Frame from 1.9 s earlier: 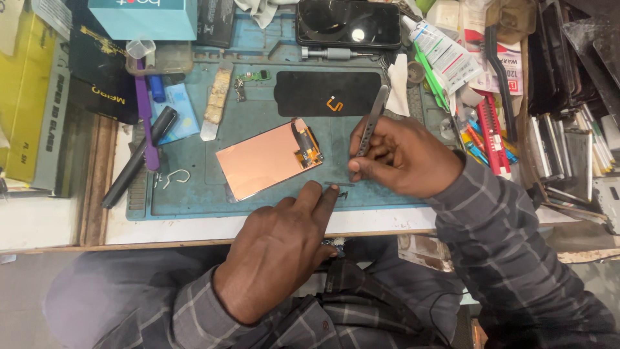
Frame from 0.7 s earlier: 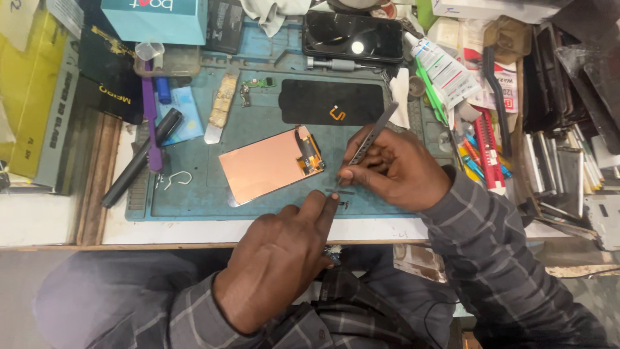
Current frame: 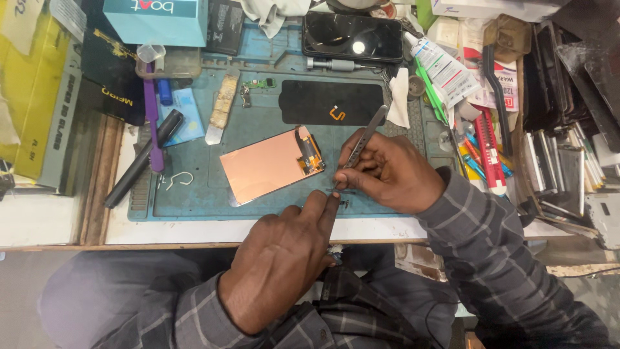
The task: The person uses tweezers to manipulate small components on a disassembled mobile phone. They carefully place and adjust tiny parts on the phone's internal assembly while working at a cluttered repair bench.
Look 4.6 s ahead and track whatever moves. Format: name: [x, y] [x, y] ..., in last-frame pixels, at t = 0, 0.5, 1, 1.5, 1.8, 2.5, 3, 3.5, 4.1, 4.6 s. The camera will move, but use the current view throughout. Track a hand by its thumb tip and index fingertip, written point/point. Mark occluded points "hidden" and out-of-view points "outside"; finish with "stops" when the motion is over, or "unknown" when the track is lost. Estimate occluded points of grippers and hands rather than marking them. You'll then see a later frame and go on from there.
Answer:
right hand: [343, 177]/[344, 162] [342, 176]/[344, 162] [340, 174]/[344, 162] [340, 178]/[343, 163] [340, 175]/[343, 161] [347, 171]/[350, 157] [349, 177]/[352, 162] [344, 181]/[350, 166] [351, 175]/[356, 165] [350, 183]/[358, 170]

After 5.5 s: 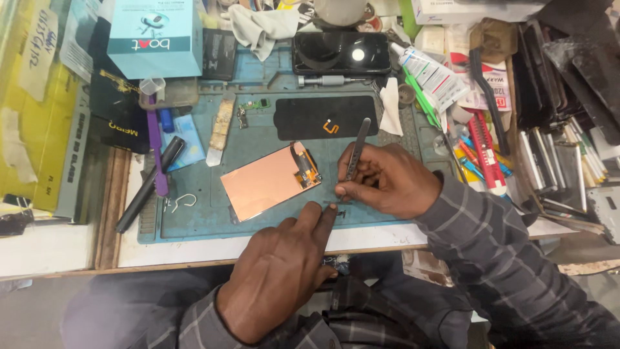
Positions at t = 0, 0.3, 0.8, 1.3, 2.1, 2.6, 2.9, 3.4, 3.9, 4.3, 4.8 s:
metal tweezers: [356, 155] [351, 156] [349, 160] [417, 71] [375, 166] [368, 175] [371, 178] [372, 179] [371, 181] [370, 179] [364, 182]
right hand: [340, 191]/[344, 178] [338, 191]/[343, 178] [337, 192]/[344, 177] [414, 111]/[438, 58] [365, 170]/[366, 173] [353, 193]/[358, 189] [357, 194]/[361, 192] [356, 194]/[358, 193] [355, 193]/[359, 194] [349, 190]/[350, 191] [347, 194]/[348, 196]

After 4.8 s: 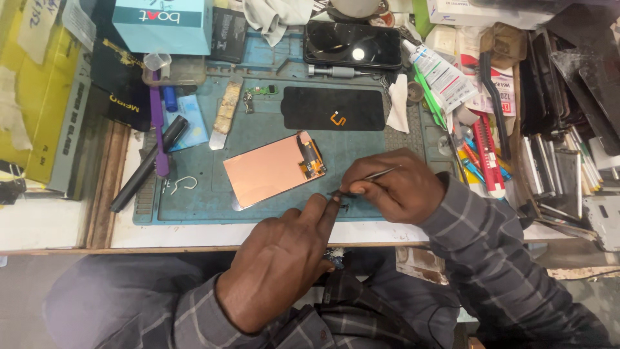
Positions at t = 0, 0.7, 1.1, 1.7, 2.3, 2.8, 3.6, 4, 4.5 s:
metal tweezers: [371, 176] [381, 168] [374, 169] [377, 171] [377, 178] [376, 177] [374, 170] [371, 171] [360, 173]
right hand: [354, 187]/[353, 189] [364, 178]/[369, 184] [357, 183]/[364, 188] [358, 185]/[365, 184] [358, 191]/[365, 188] [356, 189]/[359, 189] [354, 183]/[355, 182] [353, 184]/[353, 186] [343, 186]/[345, 186]

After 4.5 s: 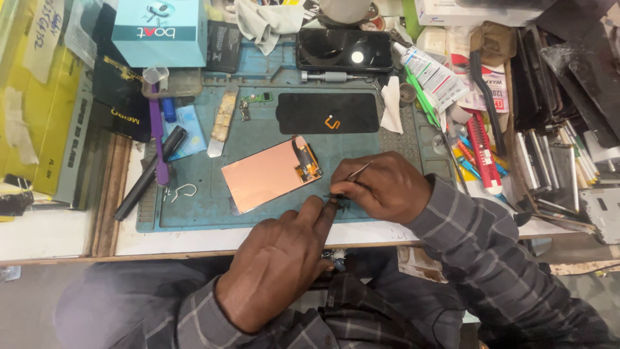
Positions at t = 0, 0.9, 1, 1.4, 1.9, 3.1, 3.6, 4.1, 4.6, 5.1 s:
metal tweezers: [354, 174] [369, 158] [369, 159] [362, 160] [363, 162] [369, 170] [369, 169] [372, 164] [371, 171] [369, 164]
thin black strip: [340, 197] [340, 197] [340, 197] [340, 197] [340, 197] [338, 187] [337, 192] [337, 191] [327, 192] [333, 177]
left hand: [329, 270]/[332, 202] [327, 207]/[325, 193] [326, 204]/[323, 197] [324, 199]/[316, 199] [328, 192]/[318, 190] [327, 195]/[317, 193] [332, 200]/[321, 198] [332, 201]/[323, 198] [322, 198]/[316, 192] [320, 186]/[317, 178]
right hand: [338, 188]/[340, 188] [356, 161]/[367, 162] [352, 165]/[365, 166] [346, 167]/[363, 169] [351, 174]/[353, 175] [354, 189]/[354, 181] [357, 190]/[360, 184] [358, 188]/[362, 183] [350, 197]/[350, 187] [347, 177]/[349, 176]

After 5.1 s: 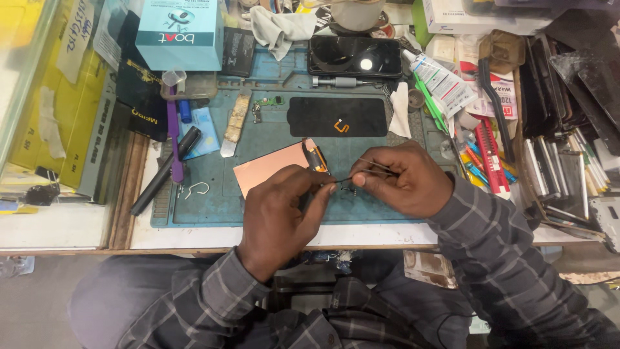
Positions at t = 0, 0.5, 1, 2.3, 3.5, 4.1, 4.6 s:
metal tweezers: [378, 169] [378, 162] [377, 128] [356, 168] [354, 176] [351, 179] [347, 183]
copper-backed phone display with flex cable: [276, 162] [276, 162] [277, 179] [276, 179] stops
thin black strip: [342, 180] [270, 145] [250, 129] stops
left hand: [330, 189]/[327, 181] [257, 145]/[254, 141] [274, 191]/[256, 147] [285, 206]/[272, 163] stops
right hand: [356, 181]/[358, 181] [356, 174]/[353, 166] [375, 146]/[379, 120] [359, 177]/[357, 169] [352, 184]/[354, 176] [345, 188]/[346, 180] [343, 194]/[340, 179]

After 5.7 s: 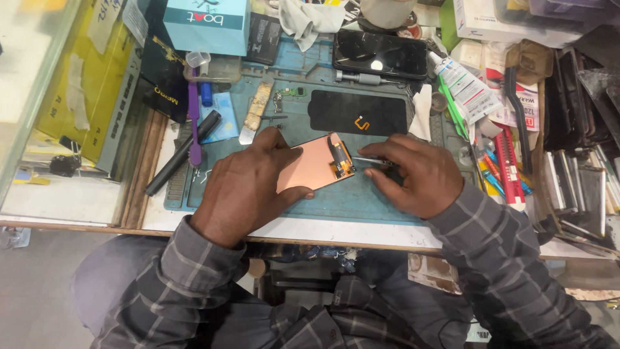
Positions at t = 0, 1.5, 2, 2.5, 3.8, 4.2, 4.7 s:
metal tweezers: [374, 161] [369, 171] [367, 170] [363, 168] [394, 148] [390, 155] [377, 163]
right hand: [372, 174]/[366, 157] [365, 180]/[365, 170] [358, 182]/[364, 164] [336, 192]/[342, 157] [379, 156]/[390, 158] [363, 168]/[373, 153] [364, 169]/[363, 144]

